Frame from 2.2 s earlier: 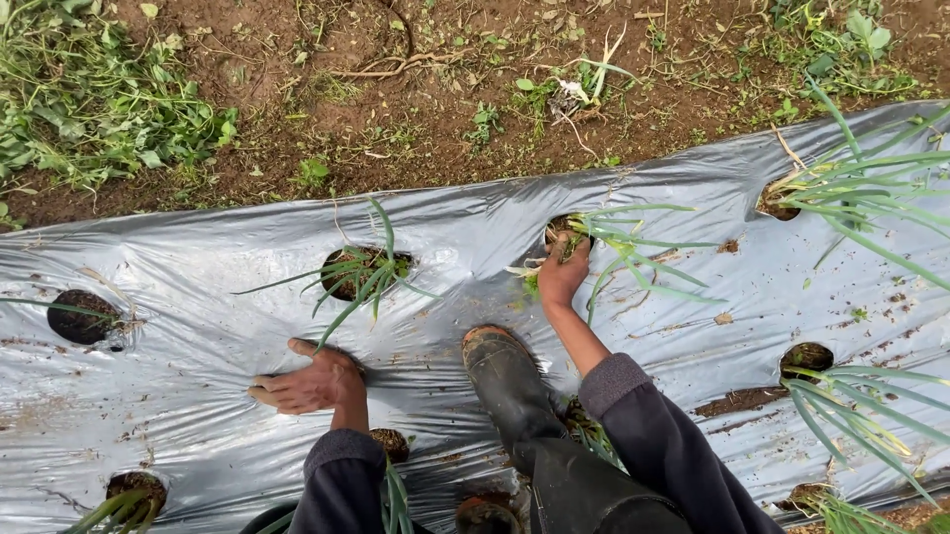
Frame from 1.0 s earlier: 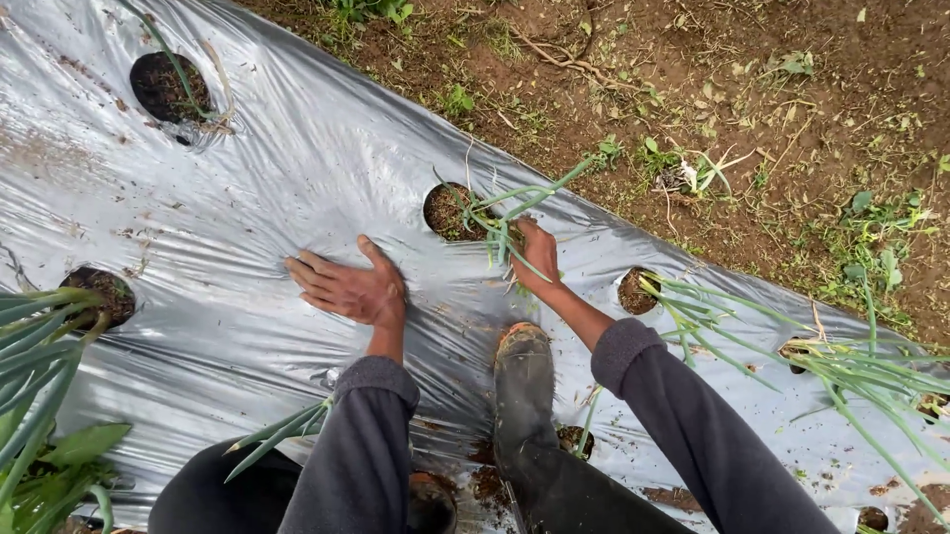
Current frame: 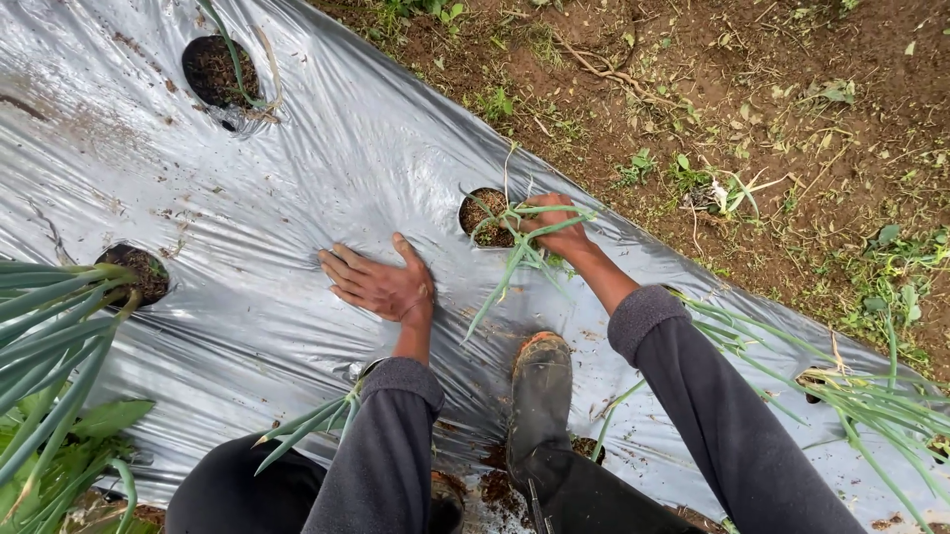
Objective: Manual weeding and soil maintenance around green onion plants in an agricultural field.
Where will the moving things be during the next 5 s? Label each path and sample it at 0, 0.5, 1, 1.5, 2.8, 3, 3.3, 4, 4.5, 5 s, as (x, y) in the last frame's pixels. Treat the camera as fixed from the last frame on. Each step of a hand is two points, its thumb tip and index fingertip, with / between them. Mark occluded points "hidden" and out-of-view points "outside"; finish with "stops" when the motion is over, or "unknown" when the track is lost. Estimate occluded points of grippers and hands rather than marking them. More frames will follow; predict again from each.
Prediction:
small bunch of pulled weeds: (548, 260) (566, 261) (559, 294) (513, 313) (484, 294) (490, 297) (489, 293) (486, 295) (494, 304) (531, 288)
right hand: (512, 223)/(525, 210) (549, 211)/(546, 207) (538, 252)/(540, 233) (491, 246)/(505, 244) (496, 242)/(516, 243) (508, 248)/(512, 238) (496, 232)/(510, 232) (496, 232)/(515, 233) (487, 240)/(498, 235) (538, 244)/(545, 227)

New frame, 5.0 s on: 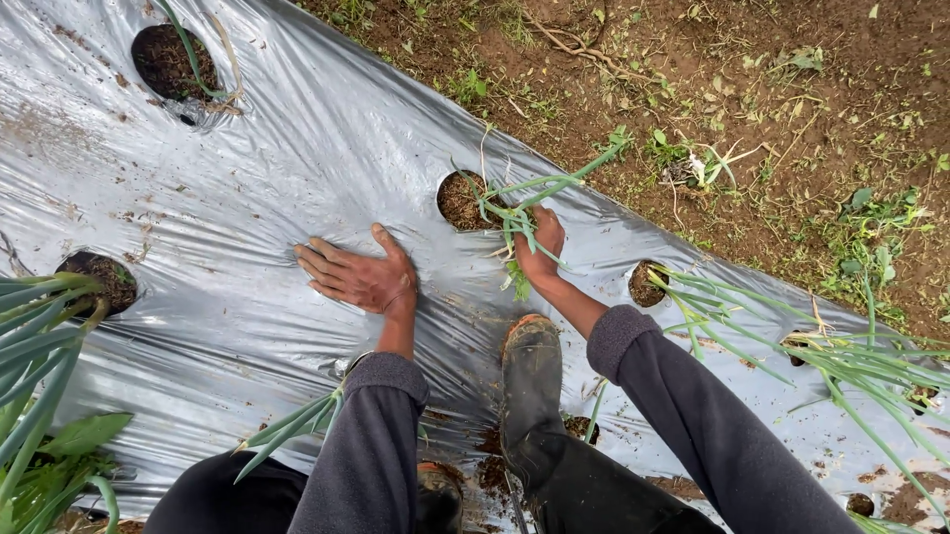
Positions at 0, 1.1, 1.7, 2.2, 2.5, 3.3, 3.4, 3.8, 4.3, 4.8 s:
small bunch of pulled weeds: (514, 273) (491, 304) (481, 291) (496, 295) (470, 270) (471, 271) (468, 276) (556, 243) (540, 231) (505, 203)
right hand: (518, 227)/(524, 210) (492, 246)/(477, 249) (479, 229)/(464, 234) (494, 228)/(490, 218) (490, 209)/(487, 213) (487, 211)/(508, 215) (489, 220)/(490, 219) (580, 203)/(566, 196) (479, 198)/(489, 193) (486, 203)/(492, 196)

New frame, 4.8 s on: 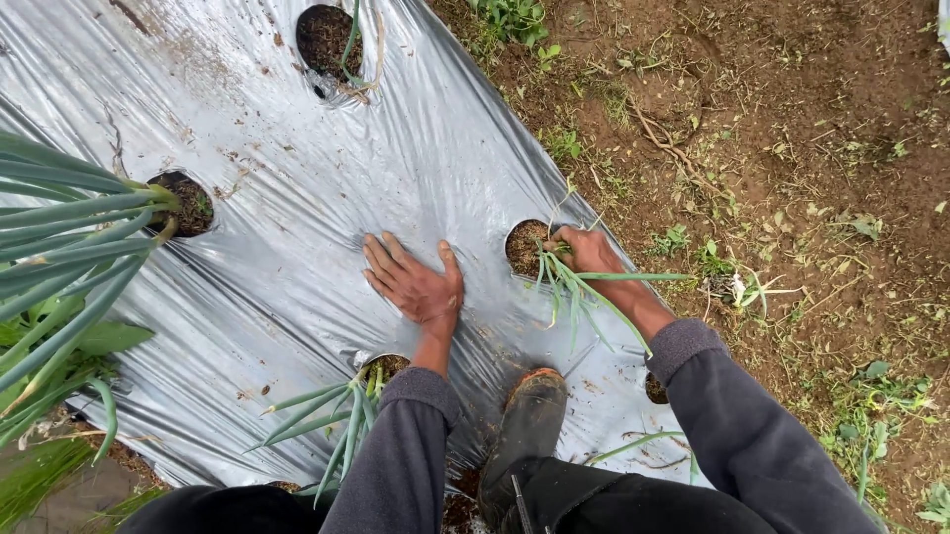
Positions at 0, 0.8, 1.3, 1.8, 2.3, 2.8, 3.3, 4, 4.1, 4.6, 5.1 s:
small bunch of pulled weeds: (564, 260) (574, 241) (565, 234) (559, 232) (561, 244) (570, 237) (603, 235) (636, 150) (567, 176) hidden hidden
left hand: (444, 239)/(384, 232) (446, 243)/(388, 235) (442, 258)/(391, 240) (454, 285)/(424, 267) (445, 293)/(421, 274) (445, 296)/(422, 277) (443, 296)/(421, 278) (404, 270)/(385, 237) (330, 287)/(300, 255) outside (147, 416)/(151, 412)
right hand: (546, 253)/(553, 249) (553, 245)/(553, 241) (548, 250)/(554, 245) (546, 251)/(551, 243) (551, 247)/(554, 246) (548, 255)/(549, 247) (608, 203)/(593, 223) (675, 136)/(713, 113) (649, 142)/(658, 112) (275, 302)/(286, 263) (165, 364)/(175, 333)

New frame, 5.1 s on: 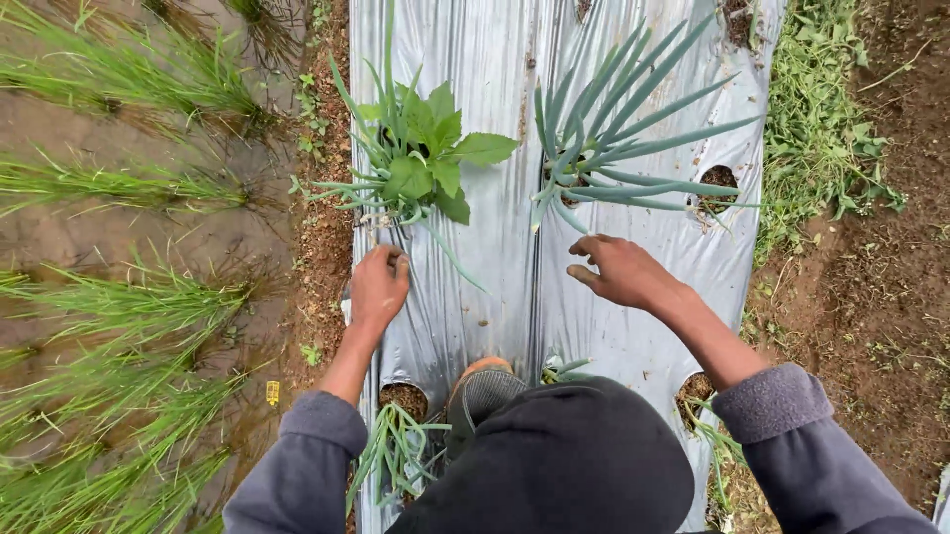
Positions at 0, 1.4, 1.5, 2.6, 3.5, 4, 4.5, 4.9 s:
short piece of green onion leaf: hidden hidden hidden hidden (458, 84) outside (275, 168) (275, 168)
left hand: (407, 260)/(402, 258) (426, 267)/(411, 266) (427, 267)/(412, 266) (429, 269)/(410, 268) (431, 271)/(409, 269) (430, 266)/(406, 264) (429, 272)/(408, 268) (431, 231)/(431, 203)
right hand: (574, 271)/(576, 255) (404, 160)/(406, 143) (400, 159)/(404, 144) (439, 157)/(443, 160) (462, 129)/(462, 128) (386, 53)/(393, 56) (452, 156)/(445, 149) (454, 193)/(456, 181)

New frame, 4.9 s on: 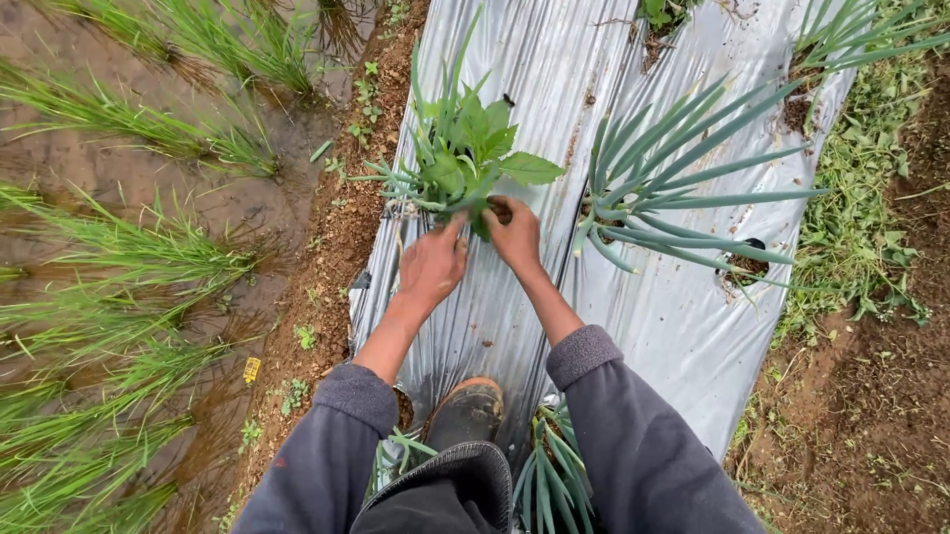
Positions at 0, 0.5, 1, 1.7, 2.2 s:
broad-leaved weed plant: (481, 154) (477, 151) (483, 168) (498, 132) (506, 129)
left hand: (458, 244)/(464, 216) (441, 237)/(426, 198) (446, 246)/(430, 209) (450, 252)/(434, 202) (456, 252)/(438, 200)
right hand: (486, 213)/(491, 201) (470, 185)/(478, 179) (467, 188)/(469, 183) (476, 166)/(484, 165) (493, 160)/(497, 162)

